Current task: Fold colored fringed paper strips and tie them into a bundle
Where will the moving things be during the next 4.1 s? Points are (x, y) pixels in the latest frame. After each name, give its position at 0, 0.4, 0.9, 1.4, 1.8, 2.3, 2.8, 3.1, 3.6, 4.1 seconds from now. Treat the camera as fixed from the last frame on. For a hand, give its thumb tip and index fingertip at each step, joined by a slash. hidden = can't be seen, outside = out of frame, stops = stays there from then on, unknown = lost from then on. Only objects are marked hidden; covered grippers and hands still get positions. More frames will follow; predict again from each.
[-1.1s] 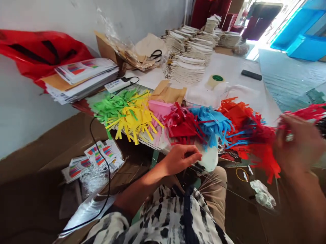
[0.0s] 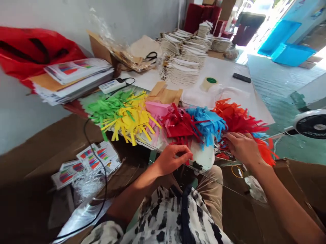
pink fringed paper strip: (157, 111) (157, 111) (157, 111) (158, 116) (155, 111) (164, 108) (238, 81) (213, 132) (219, 160) (230, 202)
left hand: (194, 154)/(191, 162) (158, 116)/(159, 113) (159, 107)/(160, 109) (159, 108)/(161, 108) (142, 97)/(146, 105) (151, 112)/(151, 113) (146, 112)/(152, 106) (199, 147)/(194, 136) (232, 180)/(219, 162) (241, 216)/(227, 210)
right hand: (228, 140)/(222, 137) (222, 135)/(216, 131) (164, 110)/(163, 105) (161, 108)/(161, 109) (168, 104)/(168, 106) (176, 94)/(177, 96) (291, 79)/(279, 85) (246, 119)/(241, 121) (252, 153)/(250, 156) unknown

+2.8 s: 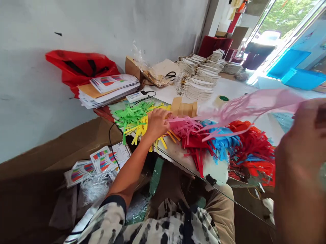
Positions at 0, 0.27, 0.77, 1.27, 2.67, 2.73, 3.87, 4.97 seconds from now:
pink fringed paper strip: (260, 104) (243, 145) (251, 173) (262, 216) (228, 176) (227, 175) (223, 173) (228, 177)
left hand: (168, 121)/(174, 117) (229, 155)/(221, 146) (259, 191)/(243, 173) (272, 228)/(253, 223) (220, 184)/(222, 187) (221, 182)/(221, 185) (212, 165)/(210, 167) (218, 183)/(219, 181)
right hand: (309, 107)/(298, 110) (269, 136)/(264, 138) (276, 167)/(274, 170) unknown

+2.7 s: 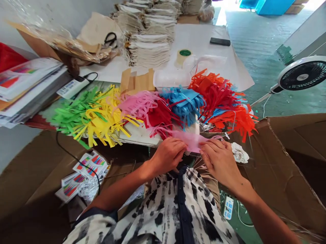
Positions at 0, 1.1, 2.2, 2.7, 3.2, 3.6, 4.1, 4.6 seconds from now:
left hand: (185, 150)/(188, 152) (179, 136)/(178, 139) (184, 151)/(185, 148) (195, 161)/(196, 149) (187, 151)/(188, 148) (190, 148)/(191, 147) (191, 144)/(190, 145) (190, 144)/(192, 143)
right hand: (202, 152)/(199, 149) (197, 139)/(204, 146) (206, 156)/(201, 150) (204, 155)/(200, 149) (203, 154)/(199, 150) (200, 149)/(198, 145) (198, 149)/(196, 144) (198, 146)/(196, 139)

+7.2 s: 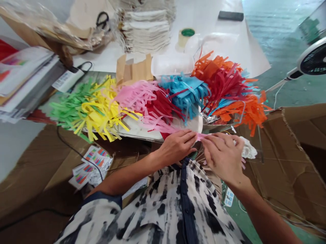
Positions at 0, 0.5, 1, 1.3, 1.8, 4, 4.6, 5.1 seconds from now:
pink fringed paper strip: (199, 136) (197, 137) (193, 135) (193, 135) (196, 135) (195, 133) (187, 145) (201, 139)
left hand: (196, 149)/(199, 139) (193, 138)/(193, 137) (183, 132)/(179, 132) (182, 131)/(179, 132) (182, 136)/(187, 136) (194, 132)/(191, 135) (209, 132)/(204, 134) (226, 119)/(216, 122)
right hand: (205, 143)/(202, 138) (200, 139)/(201, 137) (207, 137)/(209, 140) (207, 136)/(209, 139) (212, 142)/(208, 139) (203, 133)/(198, 135) (210, 121)/(208, 124) (221, 110)/(215, 113)

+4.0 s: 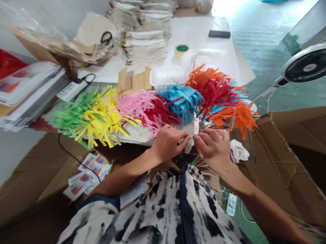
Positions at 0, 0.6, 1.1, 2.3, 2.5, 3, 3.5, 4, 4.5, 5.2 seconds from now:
pink fringed paper strip: (192, 137) (183, 148) (194, 142) (180, 149) (168, 132) (163, 85) (166, 81) (162, 84) (156, 110) (123, 184)
left hand: (190, 136)/(187, 139) (201, 135)/(198, 137) (214, 123)/(207, 126) (187, 129)/(185, 127) (172, 105)/(171, 106) (166, 66)/(164, 74) (168, 67)/(165, 78) (165, 72)/(162, 80) (156, 91)/(158, 99) (143, 169)/(147, 172)
right hand: (198, 137)/(194, 139) (202, 125)/(201, 128) (210, 116)/(206, 118) (189, 119)/(189, 125) (183, 82)/(180, 86) (166, 85)/(169, 82) (171, 85)/(169, 89) (169, 76)/(166, 79) (158, 74)/(157, 73) (152, 170)/(143, 172)

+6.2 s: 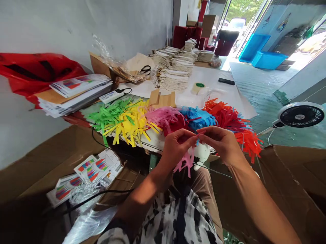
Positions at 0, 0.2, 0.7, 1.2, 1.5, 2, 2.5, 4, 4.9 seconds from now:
pink fringed paper strip: (185, 158) (187, 146) (178, 134) (185, 141) (193, 158) (191, 172) (229, 111) (220, 116) (220, 116)
pink fringed paper strip: (161, 117) (161, 117) (161, 117) (161, 117) (161, 117) (161, 117) (161, 117) (163, 109) (166, 115)
left hand: (202, 137)/(197, 137) (199, 123)/(195, 123) (181, 114)/(181, 114) (191, 122)/(190, 122) (202, 143)/(199, 146) (202, 151)/(200, 154) (180, 130)/(181, 131) (148, 100)/(151, 102) (149, 108)/(150, 108)
right hand: (197, 137)/(197, 132) (199, 123)/(200, 121) (197, 92)/(197, 94) (195, 110)/(193, 114) (201, 135)/(202, 140) (205, 150)/(197, 148) (245, 105)/(240, 98) (162, 99)/(162, 100) (172, 114)/(171, 98)

